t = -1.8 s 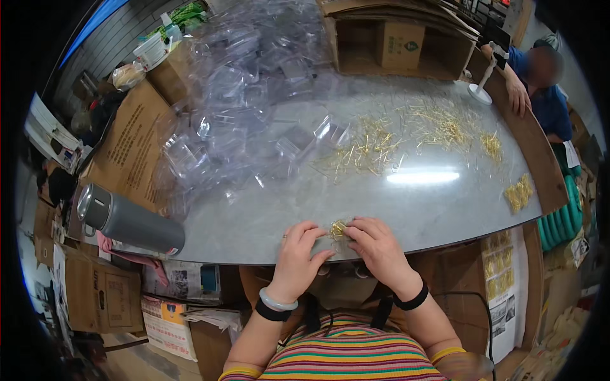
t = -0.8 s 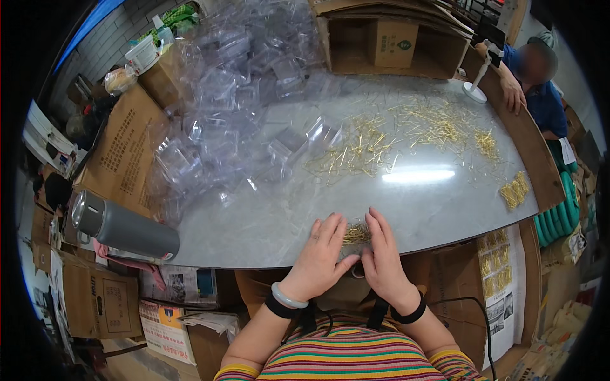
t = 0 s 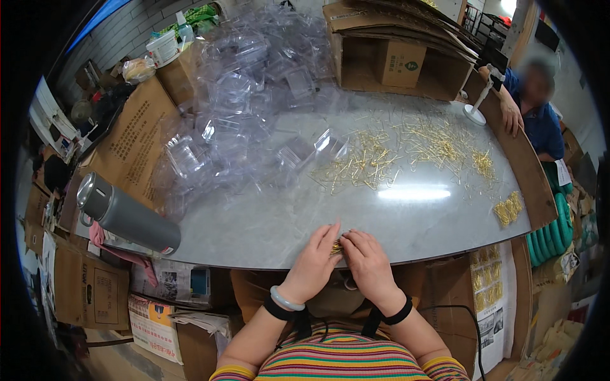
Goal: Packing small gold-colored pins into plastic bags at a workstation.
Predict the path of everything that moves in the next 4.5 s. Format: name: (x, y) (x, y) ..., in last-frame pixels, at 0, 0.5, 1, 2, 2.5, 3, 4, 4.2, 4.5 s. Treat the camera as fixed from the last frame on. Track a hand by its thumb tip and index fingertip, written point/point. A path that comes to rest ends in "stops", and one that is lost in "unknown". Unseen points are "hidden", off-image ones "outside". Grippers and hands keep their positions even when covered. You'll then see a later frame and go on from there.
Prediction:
small bunch of gold pins: (337, 247) (341, 246) (371, 229) (379, 226) (387, 226) stops
clear plastic blister tray: (332, 145) (332, 145) (332, 148) (313, 211) (301, 248) (311, 250) (305, 231) (302, 233) (312, 231)
left hand: (337, 257)/(335, 224) (331, 254)/(327, 249) (327, 180)/(325, 174) (300, 210)/(305, 203) (292, 257)/(282, 232) (302, 250)/(297, 223) (290, 237)/(295, 222) (286, 239)/(292, 221) (304, 242)/(298, 222)
right hand: (350, 255)/(345, 239) (356, 252)/(353, 239) (381, 235)/(384, 225) (383, 235)/(386, 220) (310, 269)/(310, 259) (326, 267)/(322, 256) (313, 254)/(315, 246) (308, 258)/(309, 247) (315, 253)/(316, 240)

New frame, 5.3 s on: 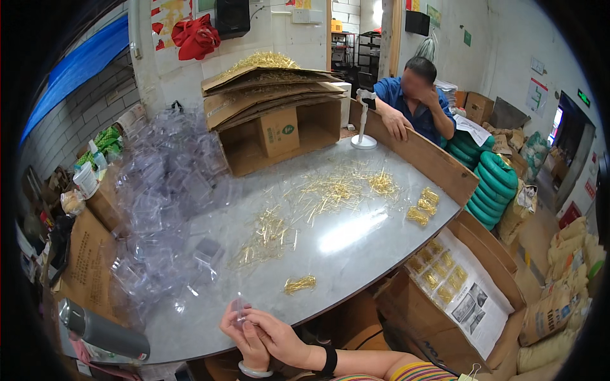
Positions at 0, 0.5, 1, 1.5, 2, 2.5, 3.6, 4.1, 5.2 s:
clear plastic blister tray: (240, 311) (241, 314) (250, 314) (262, 310) (229, 314) (248, 323) (267, 321) (266, 313) (254, 325)
clear plastic blister tray: hidden hidden hidden hidden (287, 290) (341, 254) stops
left hand: (242, 325)/(233, 312) (238, 328)/(234, 315) (257, 321)/(248, 318) (266, 320)/(260, 319) (206, 317)/(214, 317) (220, 320)/(226, 320) (255, 318)/(257, 317) (256, 322)/(257, 321) (239, 326)/(241, 322)
right hand: (252, 331)/(247, 319) (251, 331)/(247, 322) (261, 327)/(256, 318) (266, 325)/(264, 317) (292, 301)/(284, 294) (315, 281)/(316, 271) (272, 329)/(266, 322) (270, 331)/(266, 322) (256, 344)/(252, 335)

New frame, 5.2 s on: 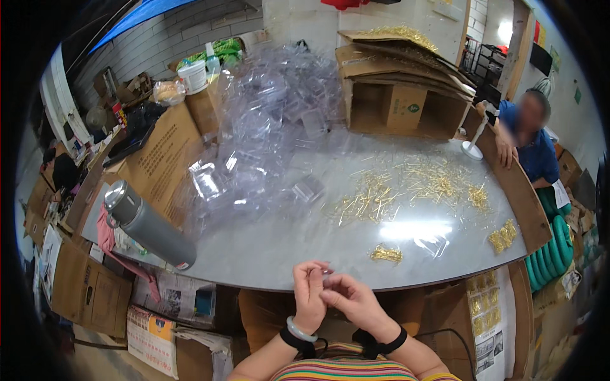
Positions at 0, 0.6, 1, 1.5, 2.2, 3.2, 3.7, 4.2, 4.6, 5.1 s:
small bunch of gold pins: (386, 253) (386, 253) (386, 253) (386, 253) (386, 253) (386, 253) (386, 246) (370, 269) (375, 270) (365, 267)
clear plastic blister tray: (326, 276) (333, 280) (335, 282) (345, 286) (346, 281) (327, 233) stops
clear plastic blister tray: (431, 244) (431, 244) (431, 244) (431, 244) (431, 244) (431, 244) (431, 244) (431, 244) (419, 243) (354, 264)
left hand: (316, 271)/(318, 268) (329, 272)/(327, 269) (332, 273)/(333, 271) (346, 285)/(344, 281) (332, 277)/(323, 281) (312, 257)/(305, 239) (347, 289)/(351, 271) (357, 282)/(363, 256) (364, 278)/(371, 259) (336, 260)/(322, 239)
right hand: (322, 296)/(320, 285) (337, 292)/(328, 287) (338, 294)/(329, 287) (351, 291)/(344, 285) (341, 295)/(341, 289) (355, 186)/(356, 175) (396, 262)/(394, 245) (392, 270)/(396, 254) (416, 262)/(419, 251) (364, 280)/(361, 266)

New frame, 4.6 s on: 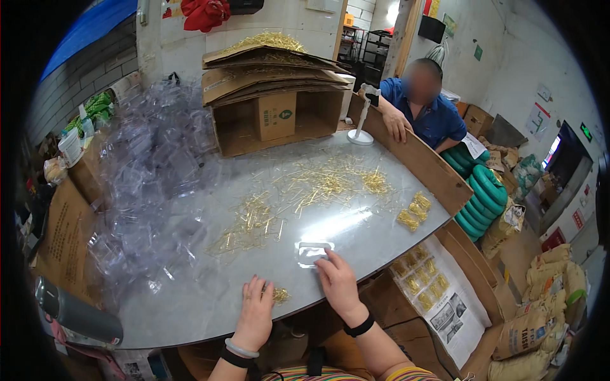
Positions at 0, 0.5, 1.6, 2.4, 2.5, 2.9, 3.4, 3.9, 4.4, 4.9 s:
small bunch of gold pins: (278, 295) (260, 300) (262, 299) (241, 321) (242, 320) (246, 314) (249, 313) (231, 313) (199, 304) (193, 308)
clear plastic blister tray: (314, 253) (245, 300) (269, 349) (238, 317) (237, 307) (245, 313) (247, 311) (229, 313) (197, 304) (191, 307)
left hand: (272, 305)/(270, 285) (228, 301)/(214, 282) (259, 349)/(262, 339) (250, 322)/(228, 298) (254, 320)/(232, 297) (255, 324)/(232, 301) (258, 323)/(239, 303) (242, 325)/(224, 306) (212, 315)/(195, 300) (254, 323)/(248, 307)
right hand: (320, 272)/(318, 261) (266, 311)/(254, 301) (281, 304)/(272, 291) (264, 322)/(253, 314) (262, 317)/(249, 310) (262, 323)/(255, 299) (268, 310)/(260, 301) (233, 253)/(223, 233) (268, 298)/(263, 266) (258, 283)/(263, 253)

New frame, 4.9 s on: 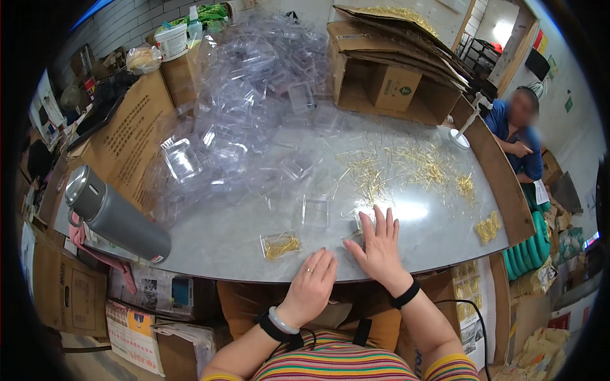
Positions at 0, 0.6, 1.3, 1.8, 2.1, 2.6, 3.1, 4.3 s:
loose bunch of gold pins: hidden hidden hidden hidden hidden (348, 229) (352, 244) (347, 255)
left hand: (331, 279)/(334, 260) (333, 272)/(334, 248) (329, 272)/(333, 249) (326, 269)/(330, 246) (323, 270)/(321, 239) (323, 270)/(323, 239) (350, 273)/(360, 247) (344, 268)/(336, 236)
right hand: (348, 239)/(364, 213) (344, 248)/(352, 224) (342, 251)/(345, 229) (345, 249)/(352, 224) (335, 255)/(340, 232) (335, 254)/(337, 236) (356, 228)/(344, 211) (360, 219)/(355, 208)

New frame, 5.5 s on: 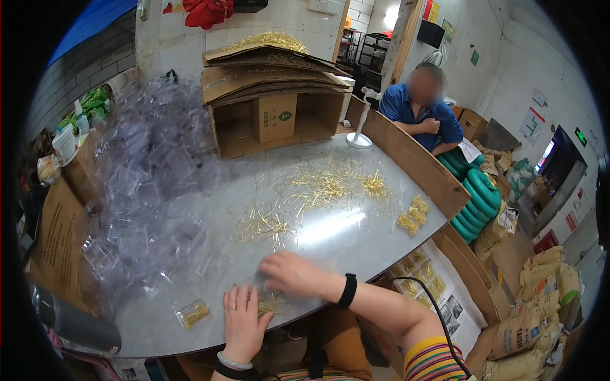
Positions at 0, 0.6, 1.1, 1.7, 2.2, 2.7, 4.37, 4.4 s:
loose bunch of gold pins: (270, 305) (264, 308) (263, 306) (266, 303) (260, 303) (264, 304) (258, 308) (256, 309)
left hand: (271, 317)/(253, 292) (266, 319)/(258, 294) (264, 318)/(256, 295) (267, 319)/(258, 295) (263, 317)/(249, 290) (266, 317)/(255, 291) (260, 326)/(242, 298) (258, 328)/(240, 301)
right hand: (270, 282)/(262, 264) (262, 320)/(264, 287) (272, 313)/(260, 290) (285, 309)/(273, 296) (255, 316)/(256, 281) (286, 309)/(282, 284) (271, 317)/(263, 294) (271, 317)/(263, 294)

